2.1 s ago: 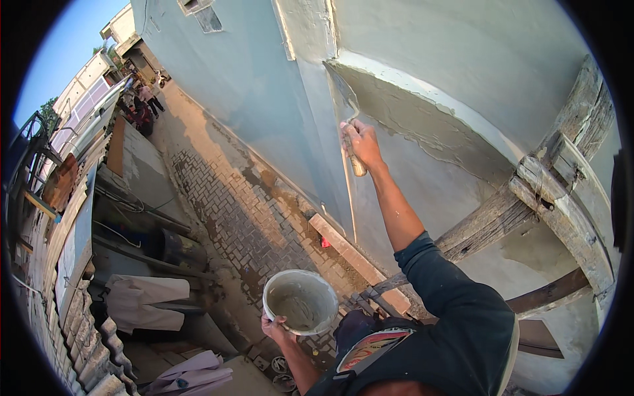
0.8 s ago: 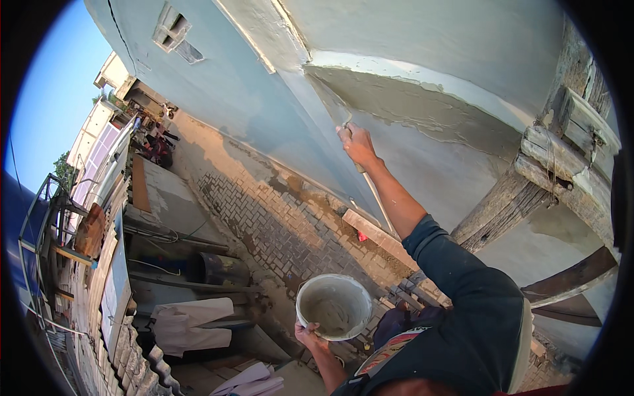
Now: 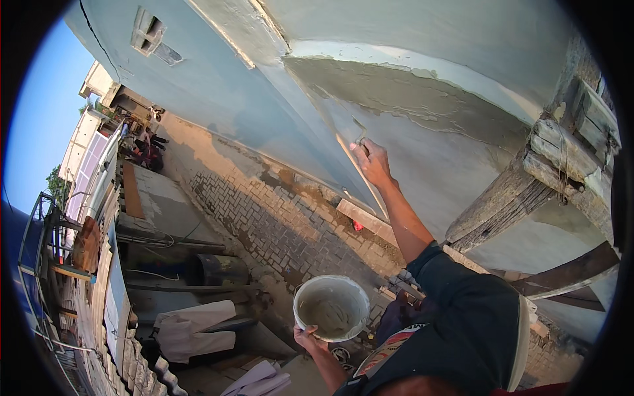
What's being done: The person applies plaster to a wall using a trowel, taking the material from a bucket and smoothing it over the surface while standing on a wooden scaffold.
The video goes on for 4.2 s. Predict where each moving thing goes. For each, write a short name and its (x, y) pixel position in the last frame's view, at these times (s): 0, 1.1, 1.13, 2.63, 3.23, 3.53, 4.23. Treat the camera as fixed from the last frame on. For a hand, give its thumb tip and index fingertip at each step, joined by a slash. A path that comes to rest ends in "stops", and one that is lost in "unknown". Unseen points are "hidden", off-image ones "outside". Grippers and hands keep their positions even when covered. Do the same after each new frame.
pointed metal trowel: (355, 123) (372, 133) (376, 130) (343, 93) (348, 93) (408, 111) (408, 100)
white plaster bucket: (331, 308) (335, 295) (335, 295) (340, 293) (340, 292) (337, 295) (343, 283)
left hand: (314, 327)/(304, 320) (316, 313)/(308, 306) (316, 313)/(308, 306) (319, 309)/(310, 302) (320, 309)/(311, 301) (317, 313)/(307, 305) (322, 300)/(314, 287)
right hand: (353, 142)/(360, 151) (371, 153)/(379, 160) (375, 154)/(382, 161) (347, 121)/(356, 133) (349, 119)/(357, 128) (396, 143)/(393, 147) (404, 135)/(405, 148)

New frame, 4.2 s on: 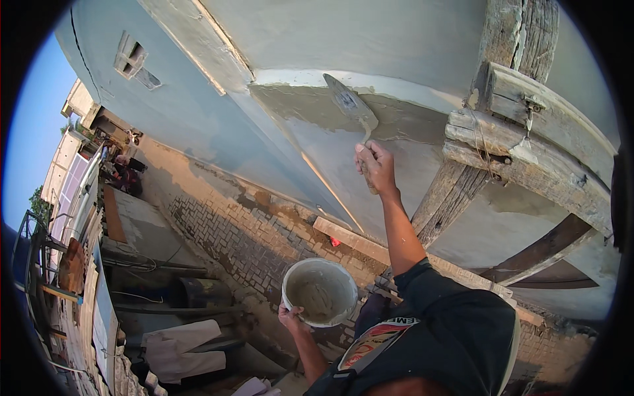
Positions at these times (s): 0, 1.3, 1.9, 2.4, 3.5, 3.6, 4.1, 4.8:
pointed metal trowel: (361, 115) (381, 132) (379, 130) (358, 134) (353, 118) (330, 122) (314, 125) (308, 117)
white plaster bucket: (319, 292) (329, 275) (333, 270) (325, 278) (323, 285) (323, 287) (321, 295) (322, 286)
left hand: (300, 309)/(292, 298) (307, 287)/(298, 279) (312, 284)/(304, 276) (305, 292)/(297, 282) (304, 300)/(294, 289) (303, 300)/(294, 291) (302, 308)/(292, 298) (303, 303)/(294, 294)
right hand: (358, 148)/(361, 159) (375, 180)/(379, 166) (389, 176)/(392, 148) (353, 173)/(352, 159) (354, 144)/(346, 158) (335, 143)/(332, 156) (315, 143)/(324, 154) (311, 148)/(318, 145)

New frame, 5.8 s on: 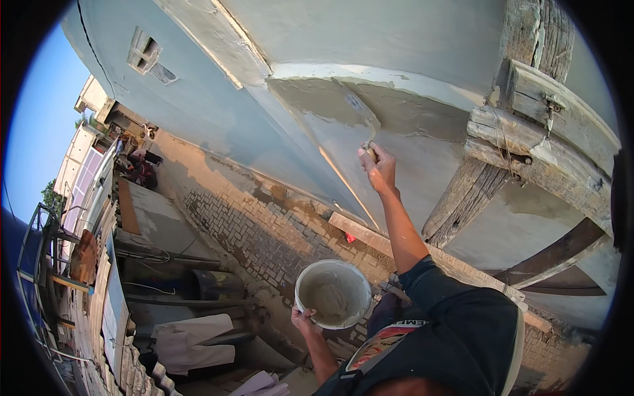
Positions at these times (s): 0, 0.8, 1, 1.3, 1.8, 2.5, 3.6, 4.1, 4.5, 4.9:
pointed metal trowel: (368, 118) (529, 235) (497, 212) (485, 197) (464, 155) (463, 167) (537, 184) (510, 267) (580, 276) (538, 204)
white plaster bucket: (333, 294) (354, 250) (360, 248) (360, 255) (351, 277) (363, 275) (359, 257) stops
left hand: (312, 310)/(304, 301) (329, 258)/(324, 245) (336, 255)/(330, 243) (335, 264)/(328, 255) (332, 289)/(326, 279) (343, 288)/(337, 277) (336, 267)/(330, 255) (331, 266)/(324, 256) stops
right hand: (356, 151)/(360, 150) (508, 265)/(509, 264) (496, 246)/(499, 246) (484, 206)/(487, 207) (493, 212)/(495, 211) (492, 209)/(495, 218) (524, 201)/(526, 214) (514, 307)/(513, 310) (566, 306)/(565, 306) (551, 244)/(552, 243)

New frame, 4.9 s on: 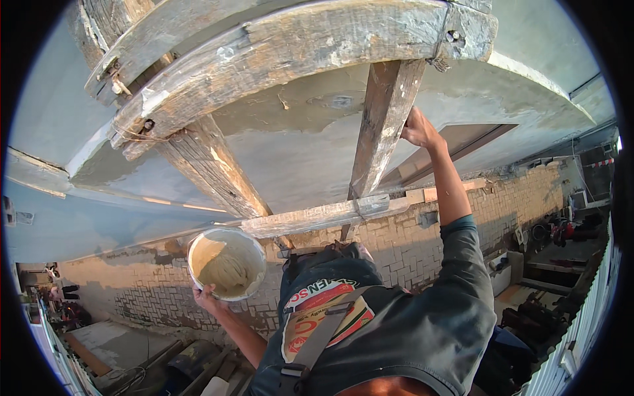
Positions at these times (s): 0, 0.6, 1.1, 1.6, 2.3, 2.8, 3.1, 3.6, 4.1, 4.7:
pointed metal trowel: (347, 102) (348, 122) (343, 125) (339, 128) (328, 125) (340, 130) (344, 116) (354, 89) (380, 130) (431, 75)
white plaster bucket: (227, 263) (230, 276) (233, 272) (235, 270) (234, 272) (236, 277) (238, 280) (239, 274) (233, 272) (223, 267)
left hand: (211, 285)/(201, 278) (217, 300)/(206, 294) (218, 293)/(208, 288) (220, 292)/(209, 284) (219, 294)/(208, 287) (224, 300)/(213, 294) (225, 302)/(214, 294) (223, 297)/(212, 288) (218, 294)/(208, 285) (204, 281)/(197, 269)
right hand: (390, 126)/(394, 123) (382, 141)/(385, 134) (398, 132)/(405, 129) (378, 145)/(372, 129) (370, 148)/(364, 129) (377, 150)/(374, 126) (400, 128)/(400, 124) (406, 131)/(406, 125) (382, 134)/(382, 131) (432, 111)/(420, 109)

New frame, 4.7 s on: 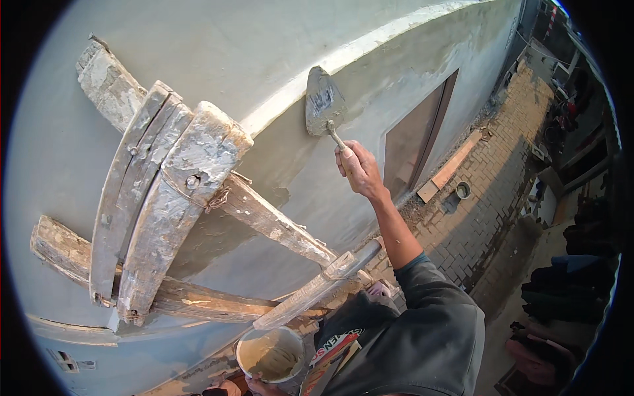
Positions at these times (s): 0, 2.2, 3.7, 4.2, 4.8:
pointed metal trowel: (325, 111) (230, 340) (267, 239) (242, 254) (200, 253)
white plaster bucket: (270, 354) (227, 372) (242, 355) (262, 355) (284, 368)
left hand: (258, 371)/(250, 364) (227, 387)/(221, 388) (237, 377)/(228, 376) (265, 376)/(256, 376) (288, 386)/(281, 385)
right hand: (348, 145)/(339, 149) (267, 333)/(250, 324) (302, 271)/(298, 254) (244, 265)/(249, 253) (232, 252)/(245, 249)

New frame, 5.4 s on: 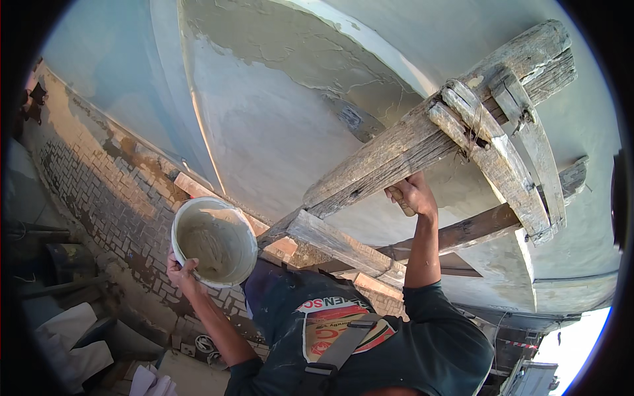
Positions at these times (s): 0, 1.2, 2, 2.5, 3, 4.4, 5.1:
pointed metal trowel: (363, 125) (381, 176) (412, 168) (424, 166) (441, 175) (383, 166) (370, 164)
white plaster bucket: (214, 243) (211, 228) (217, 236) (212, 242) (208, 227) (202, 213) (203, 215)
left hand: (193, 262)/(183, 248) (184, 243)/(177, 229) (191, 251)/(181, 240) (190, 259)/(180, 246) (179, 244)/(171, 231) (170, 221)/(163, 206) (174, 219)/(169, 203)
right hand: (392, 173)/(390, 181) (373, 190)/(377, 187) (393, 182)/(391, 182) (404, 183)/(400, 183) (413, 197)/(407, 197) (372, 197)/(368, 196) (368, 190)/(369, 189)

